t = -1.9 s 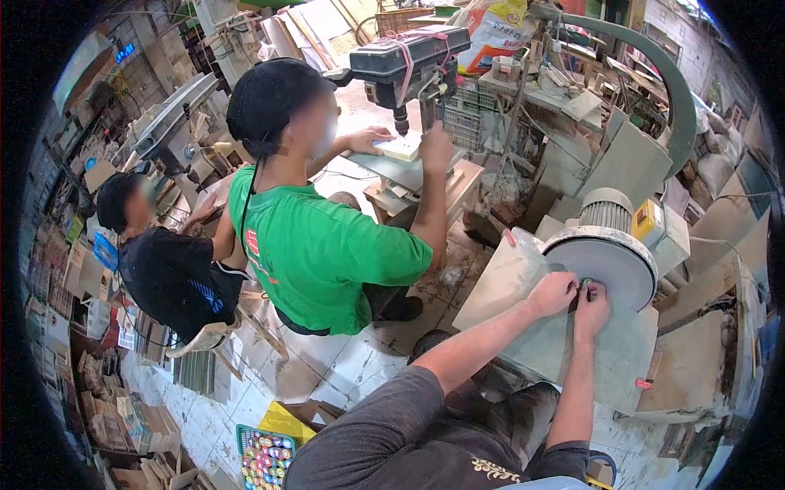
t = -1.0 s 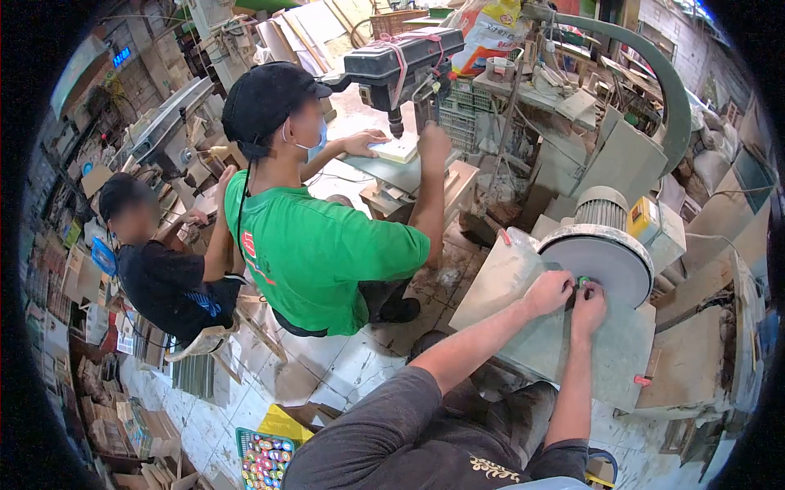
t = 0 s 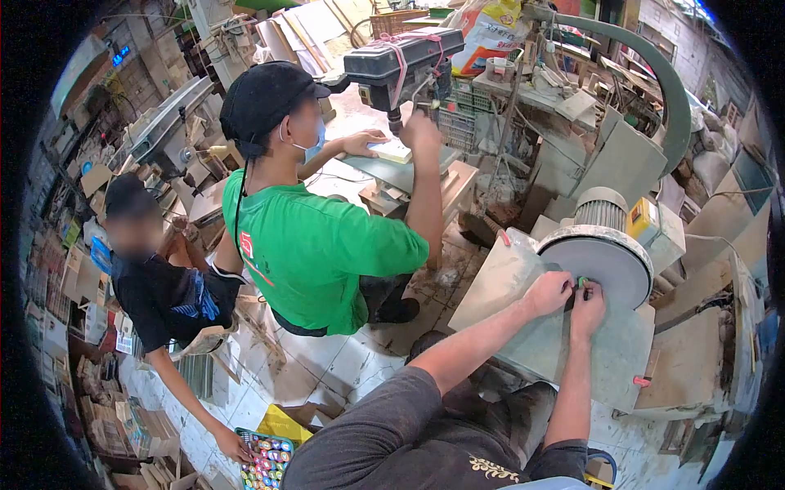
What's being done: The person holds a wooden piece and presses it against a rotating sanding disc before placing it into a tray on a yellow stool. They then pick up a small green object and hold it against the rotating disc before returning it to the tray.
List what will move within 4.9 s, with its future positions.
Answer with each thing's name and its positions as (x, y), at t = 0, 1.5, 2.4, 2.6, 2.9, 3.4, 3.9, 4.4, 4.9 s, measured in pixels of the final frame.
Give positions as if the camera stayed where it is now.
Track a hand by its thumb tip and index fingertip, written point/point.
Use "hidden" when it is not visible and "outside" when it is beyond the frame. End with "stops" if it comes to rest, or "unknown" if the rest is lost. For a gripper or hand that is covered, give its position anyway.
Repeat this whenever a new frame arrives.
small green painted wooden piece: (580, 283) (581, 282) (454, 348) (371, 385) (279, 426) (246, 440) hidden hidden hidden
left hand: (569, 286)/(569, 284) (568, 286)/(569, 284) (463, 353)/(462, 341) (378, 387)/(372, 378) (286, 423)/(276, 418) (251, 439)/(247, 438) (256, 439)/(254, 436) (358, 385)/(359, 376) (483, 390)/(485, 387)
right hand: (582, 287)/(587, 285) (582, 287)/(588, 284) (581, 289)/(578, 286) (580, 288)/(577, 283) (580, 288)/(577, 282) (582, 287)/(580, 281) (583, 288)/(581, 283) (577, 296)/(573, 293) (608, 381)/(605, 378)

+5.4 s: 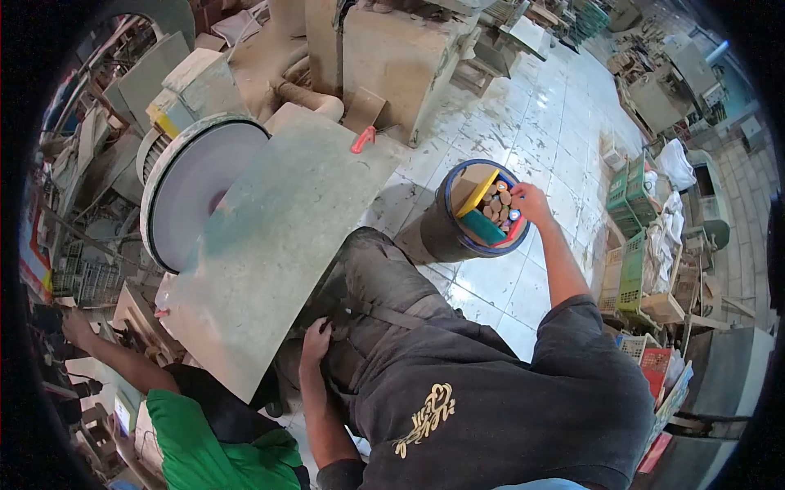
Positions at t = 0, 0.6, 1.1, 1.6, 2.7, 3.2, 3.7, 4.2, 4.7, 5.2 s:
small green painted wooden piece: hidden hidden (326, 184) (213, 235) (203, 229) stops
left hand: (330, 323)/(327, 318) (328, 323)/(324, 319) (338, 331)/(335, 320) (241, 278)/(239, 268) (204, 246)/(200, 235) stops
right hand: (512, 195)/(512, 191) (511, 189)/(519, 186) (325, 193)/(336, 183) (224, 237)/(217, 230) (209, 234)/(209, 225) stops

